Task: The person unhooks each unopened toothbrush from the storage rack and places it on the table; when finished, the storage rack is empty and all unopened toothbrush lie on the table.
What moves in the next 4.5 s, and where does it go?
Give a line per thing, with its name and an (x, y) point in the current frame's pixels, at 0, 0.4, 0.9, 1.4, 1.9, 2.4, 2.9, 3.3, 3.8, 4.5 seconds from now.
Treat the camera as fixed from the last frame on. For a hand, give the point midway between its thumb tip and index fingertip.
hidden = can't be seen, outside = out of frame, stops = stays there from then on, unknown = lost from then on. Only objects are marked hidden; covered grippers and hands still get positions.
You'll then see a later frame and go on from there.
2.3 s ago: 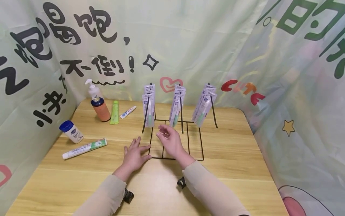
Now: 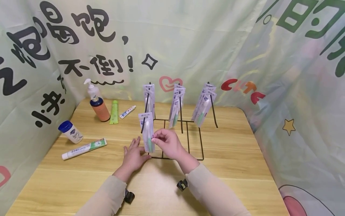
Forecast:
packaged green toothbrush: (148, 132) (161, 148) (238, 144) (214, 134) stops
packaged green toothbrush: (149, 101) (149, 101) (149, 101) (149, 101) (149, 101) (149, 101) (149, 103) (148, 114) (155, 149) (237, 136)
right hand: (155, 140) (170, 155) (241, 152) (221, 133) (218, 134) (162, 131) (152, 109) (152, 118) (162, 153) (244, 131)

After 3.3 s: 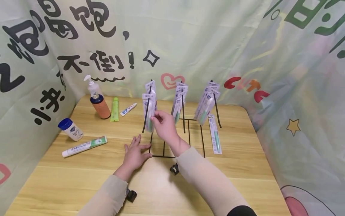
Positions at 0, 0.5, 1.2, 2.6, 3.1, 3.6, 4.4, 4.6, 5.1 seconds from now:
packaged green toothbrush: (149, 113) (156, 150) (240, 136) (230, 133) stops
packaged purple toothbrush: (151, 89) (151, 89) (151, 89) (151, 89) (151, 89) (152, 100) (153, 136) (160, 147) (239, 148)
right hand: (153, 117) (163, 153) (247, 131) (166, 134) (158, 101) (152, 102) (154, 139) (162, 150) (244, 143)

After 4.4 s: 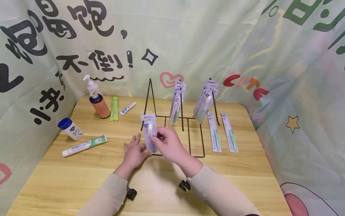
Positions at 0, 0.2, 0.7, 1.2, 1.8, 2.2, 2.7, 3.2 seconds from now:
packaged purple toothbrush: (150, 134) (157, 145) (238, 146) (245, 132) (240, 131) stops
right hand: (153, 137) (161, 148) (243, 141) (251, 125) (246, 124) (220, 120) (183, 113) (179, 114)

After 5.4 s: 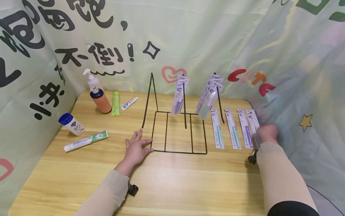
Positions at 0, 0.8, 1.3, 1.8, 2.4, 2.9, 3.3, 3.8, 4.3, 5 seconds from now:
packaged purple toothbrush: (178, 99) (178, 99) (178, 99) (178, 99) (182, 114) (209, 159) (222, 185) (219, 186) (227, 208) (227, 208)
right hand: (266, 133) (200, 117) (185, 101) (184, 103) (189, 119) (217, 160) (227, 180) (226, 177) (202, 130) (185, 100)

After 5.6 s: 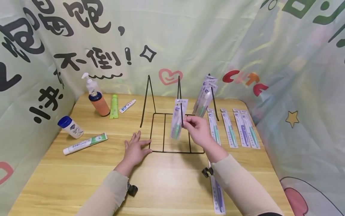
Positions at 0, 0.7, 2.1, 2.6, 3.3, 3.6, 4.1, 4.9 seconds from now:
packaged green toothbrush: (178, 119) (222, 167) (238, 185) stops
packaged green toothbrush: (204, 102) (204, 102) (204, 102) (204, 103) (215, 122) (228, 128) (240, 130) (254, 187)
right hand: (186, 123) (228, 168) (226, 130) (210, 104) (221, 123) (234, 129) (248, 131) (258, 179)

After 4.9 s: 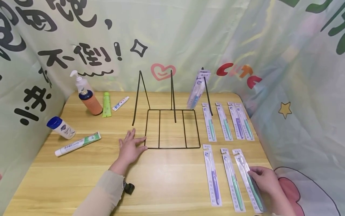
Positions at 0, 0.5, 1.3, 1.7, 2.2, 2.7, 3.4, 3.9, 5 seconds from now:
packaged green toothbrush: (249, 181) (245, 179) hidden hidden (243, 188) stops
packaged blue toothbrush: (197, 92) (197, 92) (197, 92) (197, 92) (205, 107) (245, 133) (260, 178) (258, 177) hidden
packaged green toothbrush: hidden hidden hidden hidden (198, 88) (198, 88) (198, 88) (198, 88) (203, 94)
right hand: (253, 172) (251, 162) (206, 90) (206, 93) (215, 105) (254, 127) (265, 169) (244, 133) (210, 93)

